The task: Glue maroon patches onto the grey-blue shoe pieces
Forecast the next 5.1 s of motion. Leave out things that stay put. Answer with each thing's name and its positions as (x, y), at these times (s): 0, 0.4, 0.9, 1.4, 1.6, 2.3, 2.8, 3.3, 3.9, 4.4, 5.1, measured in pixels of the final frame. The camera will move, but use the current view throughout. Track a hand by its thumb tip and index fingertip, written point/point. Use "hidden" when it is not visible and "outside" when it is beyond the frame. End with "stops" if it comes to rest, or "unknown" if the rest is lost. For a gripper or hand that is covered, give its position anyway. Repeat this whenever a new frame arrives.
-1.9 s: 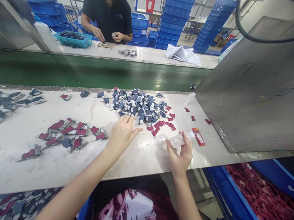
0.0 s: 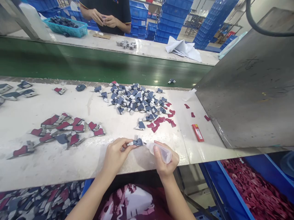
clear plastic glue bottle: (160, 152) (159, 153) (153, 150) (153, 150) (153, 151) (162, 152) (172, 148) (185, 132) stops
maroon patch: hidden hidden hidden hidden hidden hidden hidden hidden (159, 120) (164, 125) (139, 142)
grey-blue shoe piece: (171, 81) (171, 81) (171, 81) (171, 81) (171, 81) (171, 81) (171, 81) (133, 72) (126, 76) hidden hidden
left hand: (135, 144)/(133, 143) (134, 145)/(133, 143) (133, 145)/(133, 143) (133, 146)/(133, 143) (133, 146)/(133, 143) (134, 146)/(133, 143) (136, 146)/(134, 143) (130, 80)/(126, 77) (122, 79)/(125, 79) (134, 91)/(139, 88) (135, 143)/(135, 140)
right hand: (155, 147)/(155, 143) (154, 148)/(153, 144) (148, 146)/(147, 142) (147, 146)/(147, 142) (148, 146)/(146, 143) (158, 146)/(156, 146) (168, 144)/(167, 139) (182, 132)/(197, 129) (157, 121)/(157, 118) (161, 126)/(161, 122) (143, 142)/(143, 141)

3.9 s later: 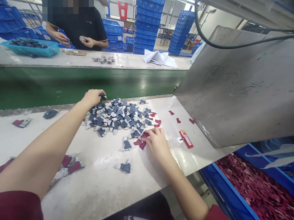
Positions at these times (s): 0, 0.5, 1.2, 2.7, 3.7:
grey-blue shoe piece: (124, 167) (124, 167) (125, 166) (127, 176) (125, 172)
maroon patch: (145, 136) (150, 142) (124, 171) (127, 185) (124, 176)
left hand: (101, 97)/(105, 96) (109, 114)/(116, 108) (119, 172)/(120, 168) (123, 188)/(120, 178) (117, 182)/(120, 173)
right hand: (144, 136)/(143, 134) (147, 144)/(147, 139) (127, 171)/(129, 169) (130, 182)/(126, 174) (120, 188)/(125, 162)

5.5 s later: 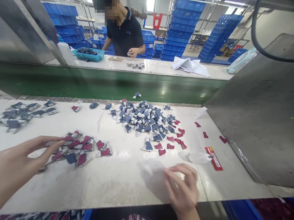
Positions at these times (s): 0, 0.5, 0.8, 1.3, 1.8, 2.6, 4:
clear plastic glue bottle: (200, 158) (200, 158) (200, 158) (200, 158) (200, 158) (200, 158) (199, 181)
grey-blue shoe piece: (137, 95) (137, 95) (129, 91) (121, 98) (117, 98) (138, 178) (137, 171)
shoe piece with maroon patch: (124, 101) (124, 101) (124, 101) (124, 101) (122, 97) (115, 153) (118, 151)

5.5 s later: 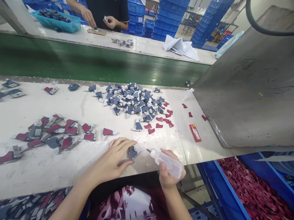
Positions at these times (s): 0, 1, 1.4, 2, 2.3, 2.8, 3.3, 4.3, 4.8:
clear plastic glue bottle: (168, 163) (155, 162) (157, 163) (148, 160) (147, 161) (155, 160) (158, 159) (185, 135) (184, 134)
grey-blue shoe piece: (133, 152) (132, 154) (131, 150) (130, 149) (130, 150) (131, 149) (132, 149) (130, 147) (130, 147)
grey-blue shoe piece: (188, 83) (188, 83) (188, 83) (188, 83) (188, 83) (188, 83) (188, 83) (188, 83) (129, 75)
left hand: (132, 158)/(138, 143) (128, 154)/(131, 145) (127, 155)/(128, 144) (127, 153)/(126, 142) (127, 153)/(126, 140) (127, 153)/(126, 140) (126, 153)/(126, 140) (126, 86)/(123, 80) (131, 78)/(131, 78)
right hand: (159, 162)/(161, 151) (148, 157)/(148, 153) (148, 160)/(150, 152) (141, 157)/(142, 151) (140, 158)/(141, 152) (150, 156)/(148, 154) (152, 153)/(151, 150) (181, 134)/(193, 132) (148, 133)/(149, 129)

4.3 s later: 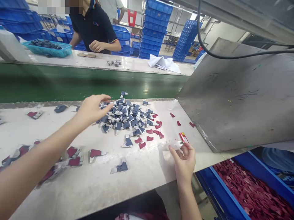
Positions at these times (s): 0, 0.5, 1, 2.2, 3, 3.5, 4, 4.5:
grey-blue shoe piece: (120, 167) (120, 167) (120, 167) (124, 167) (124, 170) (126, 176) (124, 170) (125, 168)
maroon patch: (142, 145) (141, 144) (145, 147) (123, 170) (125, 175) (126, 183) hidden hidden
grey-blue shoe piece: (124, 94) (118, 93) (113, 97) hidden hidden hidden hidden hidden
left hand: (113, 104)/(110, 99) (120, 95)/(120, 94) (115, 102)/(117, 97) (120, 173)/(122, 167) (121, 177)/(121, 171) (123, 184)/(123, 175) (121, 178)/(123, 173) (115, 181)/(123, 169)
right hand: (171, 146)/(182, 141) (139, 148)/(139, 144) (147, 148)/(143, 147) (126, 169)/(126, 169) (129, 174)/(128, 167) (128, 181)/(126, 175) (127, 173)/(123, 170) (121, 170)/(122, 170)

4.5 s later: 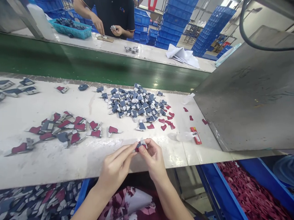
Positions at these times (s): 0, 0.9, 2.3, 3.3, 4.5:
clear plastic glue bottle: (185, 136) (185, 136) (185, 136) (182, 136) (192, 140)
grey-blue shoe piece: (140, 145) (133, 151) (87, 130) hidden (78, 134)
maroon patch: hidden (131, 149) (88, 129) hidden (79, 134)
bunch of grey-blue shoe pieces: (122, 101) (122, 101) (122, 101) (134, 97) (117, 108)
left hand: (132, 152)/(140, 144) (130, 152)/(135, 146) (83, 131)/(85, 128) (140, 94)/(141, 92) (126, 134)/(122, 123)
right hand: (139, 145)/(138, 146) (133, 153)/(130, 150) (151, 144)/(156, 134) (170, 140)/(177, 133) (174, 143)/(187, 135)

